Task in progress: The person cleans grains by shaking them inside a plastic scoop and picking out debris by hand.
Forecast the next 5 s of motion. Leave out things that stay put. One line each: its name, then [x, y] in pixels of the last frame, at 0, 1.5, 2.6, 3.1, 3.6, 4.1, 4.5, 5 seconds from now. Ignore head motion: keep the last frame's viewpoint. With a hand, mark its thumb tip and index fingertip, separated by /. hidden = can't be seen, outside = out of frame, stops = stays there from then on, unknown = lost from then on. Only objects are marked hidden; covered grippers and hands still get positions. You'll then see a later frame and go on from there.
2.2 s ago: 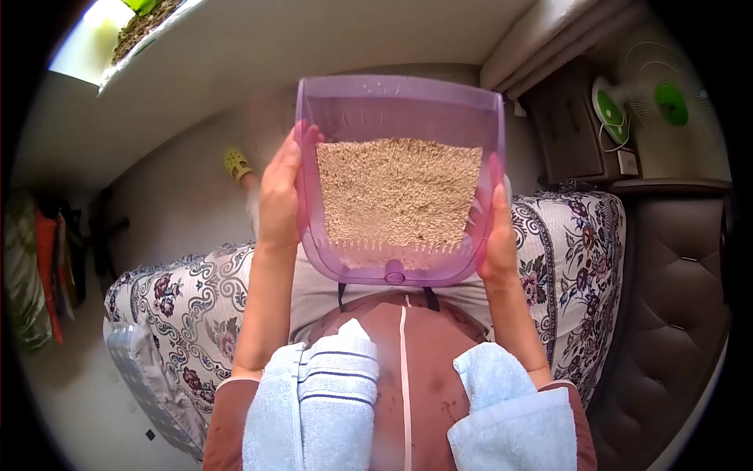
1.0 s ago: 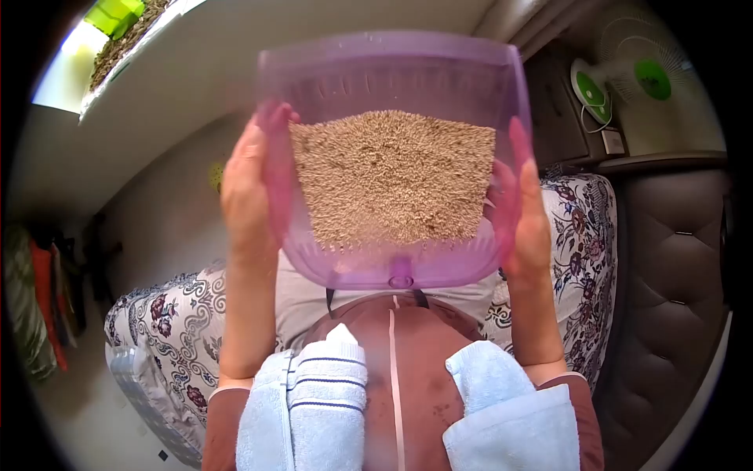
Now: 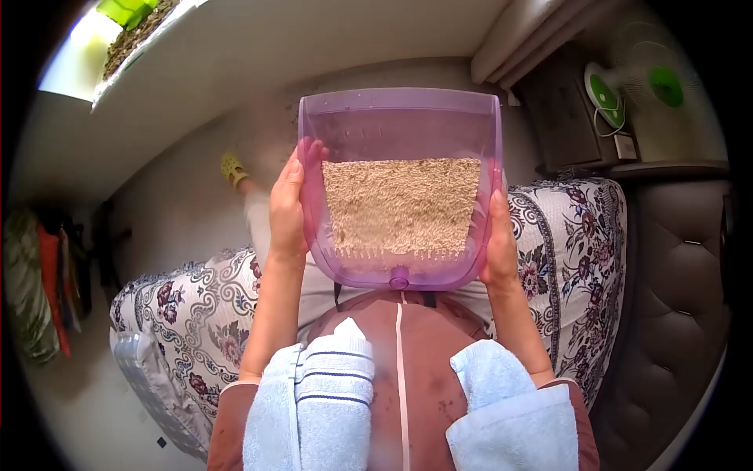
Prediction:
purple plastic scoop: [400, 188] [376, 185] [384, 192] [379, 176] [380, 174] [385, 153] [384, 176] [392, 191]
pile of beige grains: [400, 206] [377, 194] [385, 200] [379, 181] [380, 178] [384, 176] [385, 194] [397, 206]
left hand: [294, 162]/[308, 140] [283, 175]/[292, 153] [290, 183]/[299, 160] [277, 174]/[287, 147] [281, 163]/[288, 136] [257, 164]/[271, 125] [275, 163]/[284, 137] [299, 173]/[307, 153]
right hand: [498, 192]/[477, 167] [469, 178]/[453, 158] [478, 192]/[458, 172] [479, 184]/[464, 158] [485, 180]/[469, 152] [510, 186]/[490, 148] [503, 159]/[481, 133] [484, 173]/[468, 154]

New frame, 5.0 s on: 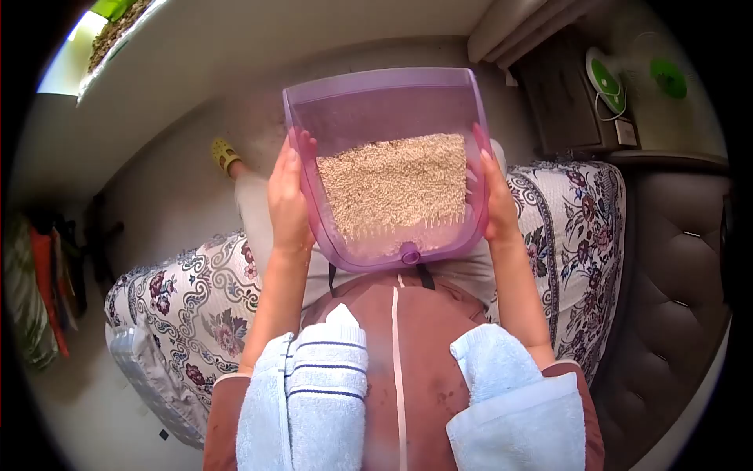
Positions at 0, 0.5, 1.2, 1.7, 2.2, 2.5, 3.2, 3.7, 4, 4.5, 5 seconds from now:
purple plastic scoop: [388, 168] [365, 159] [381, 154] [375, 158] [363, 162] [376, 164] [340, 172] [352, 175] [350, 172] [343, 168] [356, 173]
pile of beige grains: [394, 185] [385, 169] [378, 169] [378, 169] [372, 172] [376, 173] [345, 186] [349, 185] [361, 184] [343, 183] [351, 181]
left hand: [288, 152]/[297, 131] [271, 145]/[284, 130] [304, 144]/[306, 128] [297, 149]/[302, 134] [277, 162]/[284, 146] [296, 154]/[302, 139] [252, 167]/[262, 151] [269, 163]/[276, 151] [266, 171]/[273, 156] [259, 164]/[268, 149] [280, 162]/[284, 150]
right hand: [487, 151]/[469, 131] [448, 146]/[441, 126] [464, 134]/[448, 123] [460, 135]/[442, 124] [441, 148]/[435, 132] [451, 139]/[435, 131] [411, 168]/[409, 146] [434, 151]/[425, 145] [435, 156]/[423, 144] [415, 154]/[409, 142] [433, 144]/[420, 140]

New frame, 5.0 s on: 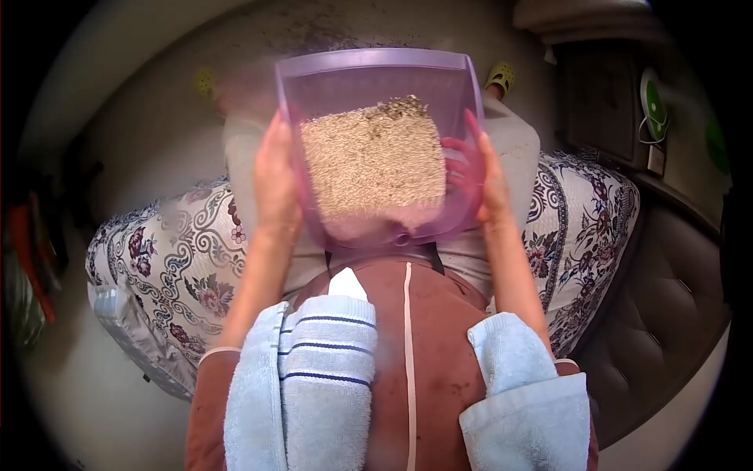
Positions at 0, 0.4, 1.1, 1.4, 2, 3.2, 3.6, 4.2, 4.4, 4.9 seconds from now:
purple plastic scoop: [381, 150] [372, 147] [391, 144] [402, 148] [367, 148] [425, 264] [430, 277] [437, 278] stops
pile of beige grains: [374, 159] [367, 165] [410, 163] [403, 162] [378, 164] [436, 282] [438, 292] stops
left hand: [284, 125]/[289, 105] [268, 128]/[277, 106] [281, 139]/[289, 113] [302, 134]/[309, 108] [265, 143]/[276, 117] [492, 222]/[505, 207] [485, 212]/[495, 204] [485, 255]/[498, 243] [485, 241]/[496, 230] [481, 245]/[486, 238]
right hand: [482, 134]/[463, 118] [472, 141]/[456, 122] [495, 146]/[481, 117] [500, 132]/[477, 113] [454, 153]/[455, 112] [520, 219]/[474, 162] [528, 235]/[480, 165] [523, 237]/[471, 158] stops

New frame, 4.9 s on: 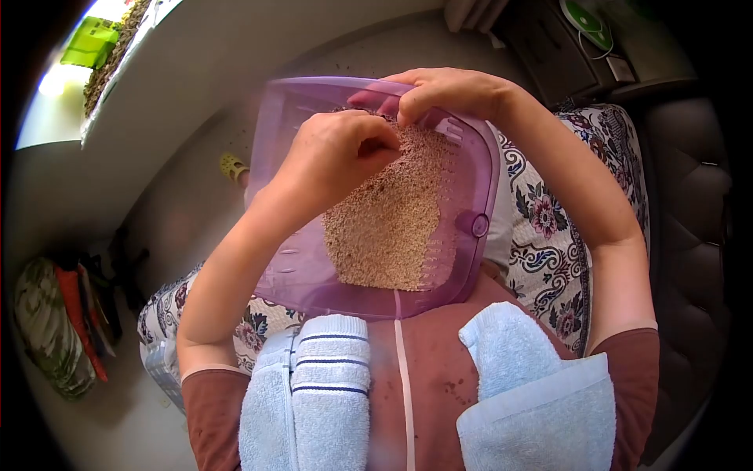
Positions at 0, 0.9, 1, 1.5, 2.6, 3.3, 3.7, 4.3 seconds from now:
purple plastic scoop: [373, 199] [357, 195] [356, 194] stops
pile of beige grains: [385, 208] [375, 202] stops
left hand: [389, 153]/[388, 145] [337, 130]/[348, 109] [333, 131]/[344, 112] [323, 128]/[332, 114] [283, 140]/[280, 118] [269, 147]/[263, 121] [286, 136]/[283, 116] [265, 136]/[264, 124]
right hand: [404, 122]/[354, 105] [389, 120]/[350, 109] [385, 120]/[347, 110] [382, 122]/[343, 112] [385, 125]/[344, 116] [383, 125]/[344, 117] [384, 124]/[343, 116] [389, 126]/[349, 116]

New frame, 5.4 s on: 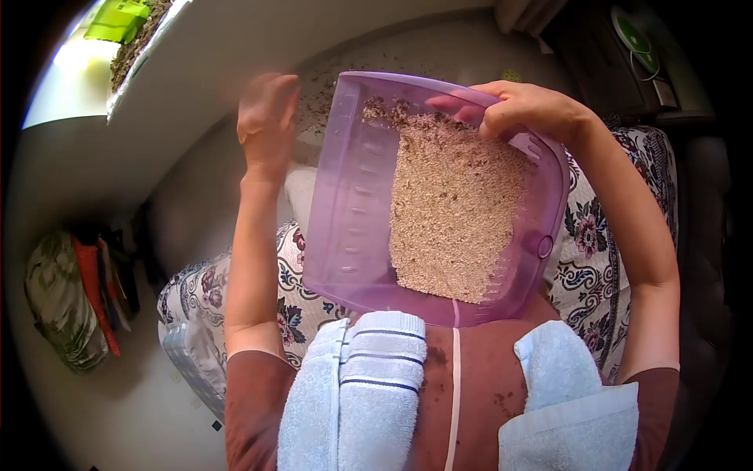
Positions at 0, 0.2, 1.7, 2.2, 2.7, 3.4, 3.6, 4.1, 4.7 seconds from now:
left hand: [301, 93]/[297, 81] [365, 99]/[365, 89] [423, 130]/[442, 119] [382, 126]/[400, 111] [403, 130]/[420, 117] [388, 126]/[392, 113] [394, 125]/[401, 113] [400, 112]/[398, 99] [358, 117]/[357, 106]

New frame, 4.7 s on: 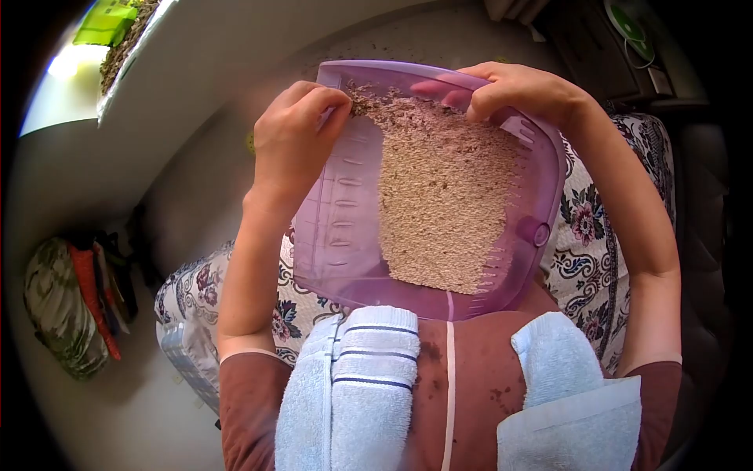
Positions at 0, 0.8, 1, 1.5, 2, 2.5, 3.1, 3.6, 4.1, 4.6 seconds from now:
left hand: [341, 105]/[340, 95] [328, 110]/[335, 97] [327, 94]/[348, 79] [324, 104]/[351, 87] [333, 128]/[336, 108] [328, 144]/[323, 117] [322, 128]/[323, 119] [340, 137]/[336, 121] [303, 110]/[303, 99] [348, 116]/[344, 111]

